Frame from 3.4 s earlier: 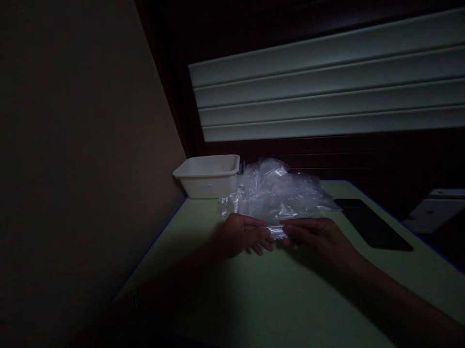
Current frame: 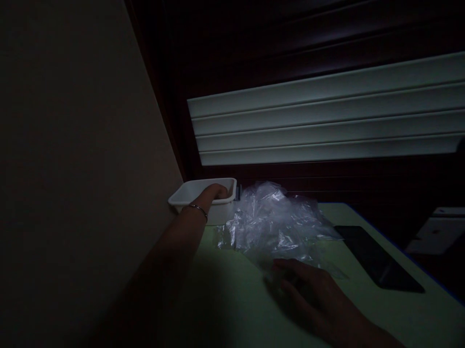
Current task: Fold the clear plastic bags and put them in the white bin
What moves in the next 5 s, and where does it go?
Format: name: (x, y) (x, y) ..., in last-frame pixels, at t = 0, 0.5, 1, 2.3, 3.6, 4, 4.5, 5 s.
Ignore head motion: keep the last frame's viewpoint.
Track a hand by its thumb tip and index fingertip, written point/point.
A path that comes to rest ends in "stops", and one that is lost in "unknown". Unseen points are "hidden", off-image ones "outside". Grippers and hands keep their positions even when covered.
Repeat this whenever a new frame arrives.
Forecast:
clear plastic bag: hidden hidden hidden (298, 247) (276, 264) (276, 267) (278, 265) (269, 281)
right hand: (284, 285)/(272, 266) (285, 285)/(272, 267) (285, 283)/(272, 268) (365, 225)/(335, 227) (291, 289)/(289, 255) (296, 260)/(293, 253) (300, 261)/(297, 253) (296, 257)/(290, 253)

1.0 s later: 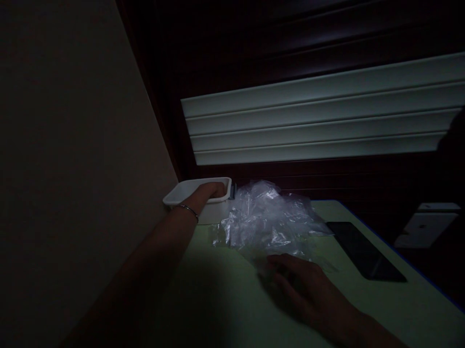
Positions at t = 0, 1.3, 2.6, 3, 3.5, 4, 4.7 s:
clear plastic bag: hidden (289, 242) (269, 259) (269, 262) (271, 261) (262, 276) (263, 282)
left hand: (230, 194)/(227, 192) (257, 244)/(265, 240) (264, 247)/(259, 241) (262, 244)/(260, 243) (254, 245)/(251, 244) (259, 262)/(258, 253) (253, 245)/(250, 225)
right hand: (277, 277)/(265, 264) (351, 218)/(323, 221) (282, 282)/(280, 249) (288, 255)/(285, 248) (292, 256)/(289, 248) (288, 252)/(282, 248) (289, 315)/(286, 330)

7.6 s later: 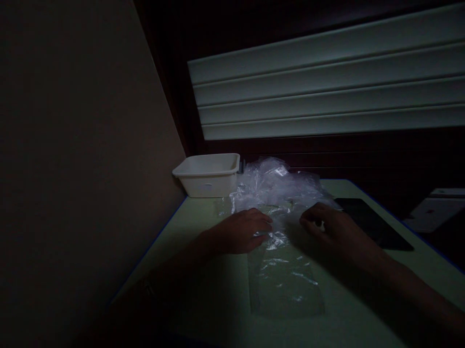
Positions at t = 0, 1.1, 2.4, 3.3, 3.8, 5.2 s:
left hand: (265, 239)/(275, 233) (268, 248)/(271, 236) (270, 252)/(280, 246) (272, 256)/(282, 249) (271, 256)/(283, 247) (270, 254)/(279, 249)
right hand: (304, 222)/(301, 225) (302, 248)/(296, 251) (302, 222)/(299, 225) (297, 220)/(292, 219) (298, 233)/(289, 231) (303, 243)/(319, 260)

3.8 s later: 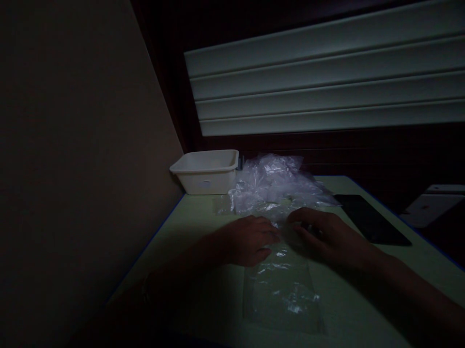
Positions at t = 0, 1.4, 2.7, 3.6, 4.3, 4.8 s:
clear plastic bag: (283, 242) (284, 245) (285, 246) (289, 249) stops
left hand: (271, 253)/(282, 243) (269, 250)/(278, 245) (272, 253)/(279, 245) (276, 256)/(289, 245) (268, 236)/(273, 236) (260, 232)/(267, 235)
right hand: (298, 229)/(289, 227) (303, 239)/(318, 256) (302, 235)/(306, 242) (297, 232)/(313, 248) (302, 232)/(315, 247) (303, 232)/(313, 245)

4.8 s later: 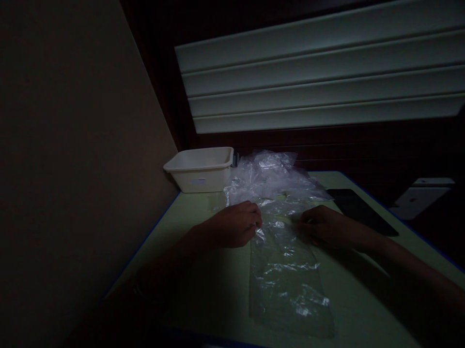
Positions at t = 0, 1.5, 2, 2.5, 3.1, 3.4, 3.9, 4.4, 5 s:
left hand: (255, 227)/(261, 230) (263, 248)/(272, 231) (267, 248)/(276, 225) (252, 238)/(260, 227) (259, 237)/(259, 238) (262, 243)/(270, 240) (262, 244)/(283, 237) (264, 249)/(286, 245) (263, 249)/(286, 244)
right hand: (297, 226)/(306, 239) (286, 252)/(278, 254) (283, 250)/(280, 252) (285, 247)/(286, 253) (287, 249)/(289, 255) (286, 248)/(285, 254) (291, 234)/(289, 238) (303, 211)/(300, 214) (299, 232)/(314, 246)

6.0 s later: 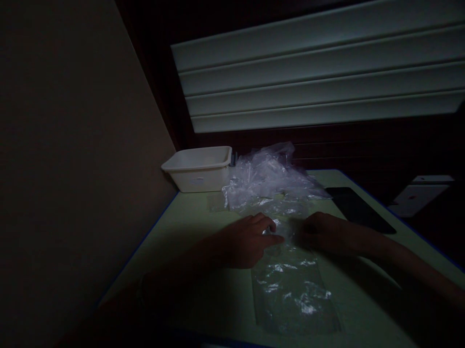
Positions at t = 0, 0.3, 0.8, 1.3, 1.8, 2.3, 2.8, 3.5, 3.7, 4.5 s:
left hand: (261, 247)/(285, 242) (260, 245)/(283, 239) (261, 248)/(280, 246) (264, 249)/(276, 255) (257, 236)/(273, 241) (269, 247)/(282, 247) (277, 259)/(283, 249) (278, 259)/(283, 248) (278, 259)/(281, 248) (279, 259)/(279, 250)
right hand: (303, 237)/(311, 246) (302, 237)/(308, 244) (295, 232)/(303, 240) (284, 224)/(294, 235) (287, 227)/(296, 235) (286, 230)/(293, 239) (292, 234)/(299, 242) (298, 263)/(286, 214) (297, 263)/(283, 218) (310, 296)/(283, 228)

